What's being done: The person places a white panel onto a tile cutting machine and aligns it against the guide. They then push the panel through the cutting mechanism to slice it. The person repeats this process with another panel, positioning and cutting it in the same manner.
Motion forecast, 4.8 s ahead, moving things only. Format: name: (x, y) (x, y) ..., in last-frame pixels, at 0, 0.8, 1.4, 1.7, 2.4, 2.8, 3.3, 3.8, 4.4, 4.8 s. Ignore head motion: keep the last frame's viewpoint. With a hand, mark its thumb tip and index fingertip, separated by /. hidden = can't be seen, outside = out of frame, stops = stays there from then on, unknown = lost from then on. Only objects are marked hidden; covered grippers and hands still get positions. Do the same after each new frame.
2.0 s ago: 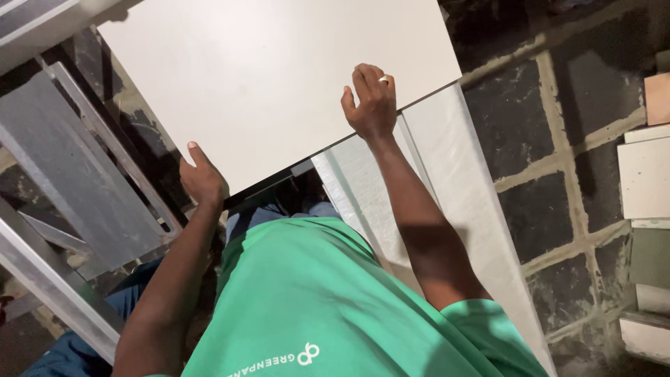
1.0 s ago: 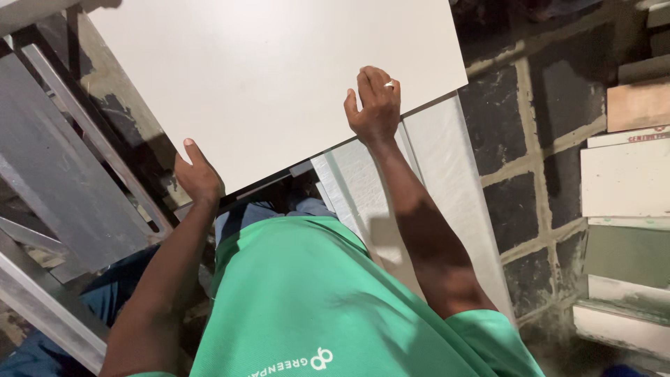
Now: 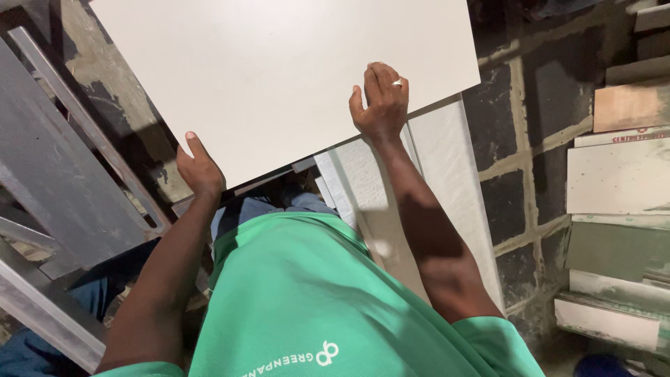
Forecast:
white rectangular panel: (287, 65) (281, 62) (280, 64) (279, 64) (284, 67) (285, 70) (288, 70) (287, 75) stops

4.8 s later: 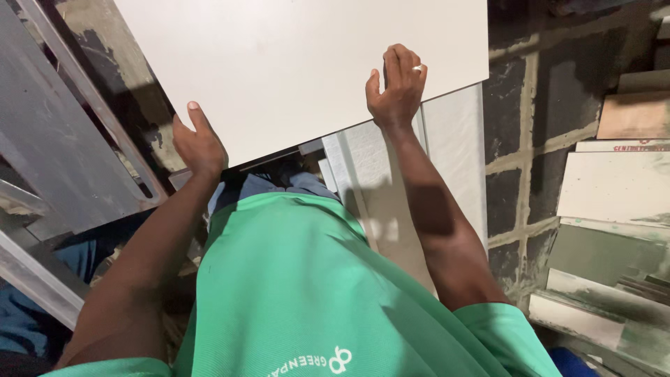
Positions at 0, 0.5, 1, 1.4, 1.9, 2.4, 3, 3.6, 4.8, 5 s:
white rectangular panel: (306, 52) (313, 53) (310, 55) (310, 55) (312, 60) (314, 62) (314, 68) (309, 60) (321, 70) (325, 70)

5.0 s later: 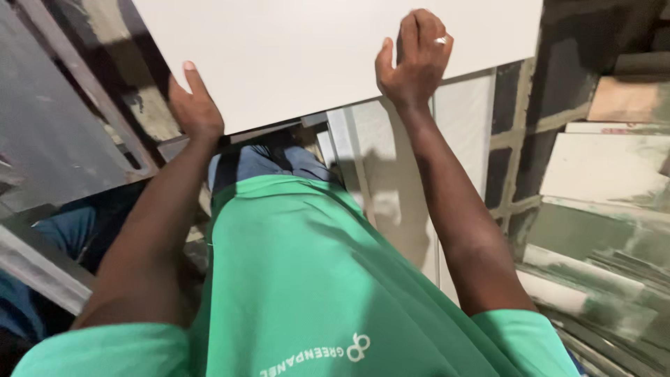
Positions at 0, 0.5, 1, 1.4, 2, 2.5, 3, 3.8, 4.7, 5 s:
white rectangular panel: (339, 37) (332, 36) outside outside (335, 4) outside outside outside outside outside
left hand: (189, 64)/(195, 65) (192, 66)/(193, 72) (186, 95)/(191, 94) (201, 122)/(208, 122) (204, 113)/(210, 122) (202, 123)/(207, 133) (209, 122)/(211, 125) (219, 138)/(208, 143) stops
right hand: (389, 47)/(405, 24) (392, 45)/(403, 27) (388, 66)/(398, 53) (366, 119)/(376, 101) (360, 123)/(370, 107) (359, 120)/(371, 105) (360, 118)/(372, 102) (347, 133)/(364, 112) (358, 153)/(378, 141) (360, 147)/(382, 139)

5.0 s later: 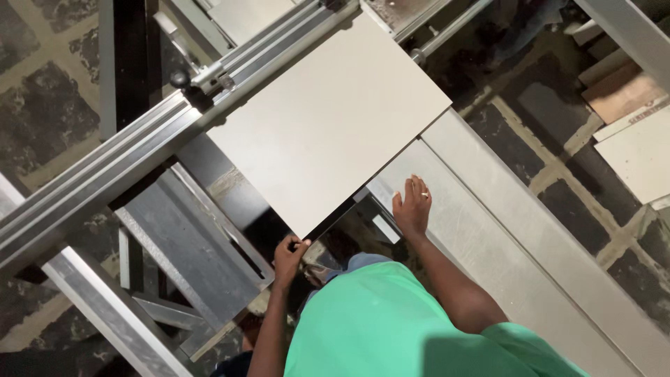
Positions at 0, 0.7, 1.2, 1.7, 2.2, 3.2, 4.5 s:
left hand: (308, 241)/(301, 246) (304, 242)/(299, 245) (291, 232)/(297, 240) (268, 222)/(272, 229) (288, 222)/(301, 226) (271, 227)/(271, 228) (288, 217)/(294, 218)
right hand: (397, 192)/(408, 179) (387, 162)/(404, 144) (389, 157)/(401, 135) (371, 159)/(379, 139) (373, 179)/(376, 149) (372, 177)/(380, 144) (374, 173)/(383, 147)

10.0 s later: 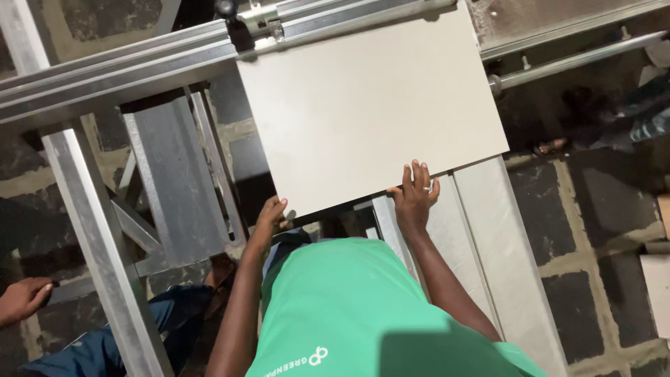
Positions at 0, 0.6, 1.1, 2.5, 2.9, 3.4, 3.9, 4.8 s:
left hand: (281, 202)/(283, 198) (287, 195)/(291, 199) (285, 192)/(290, 196) (294, 195)/(297, 201) (296, 195)/(296, 201) (284, 195)/(269, 191) (292, 195)/(295, 204) (287, 198)/(278, 198)

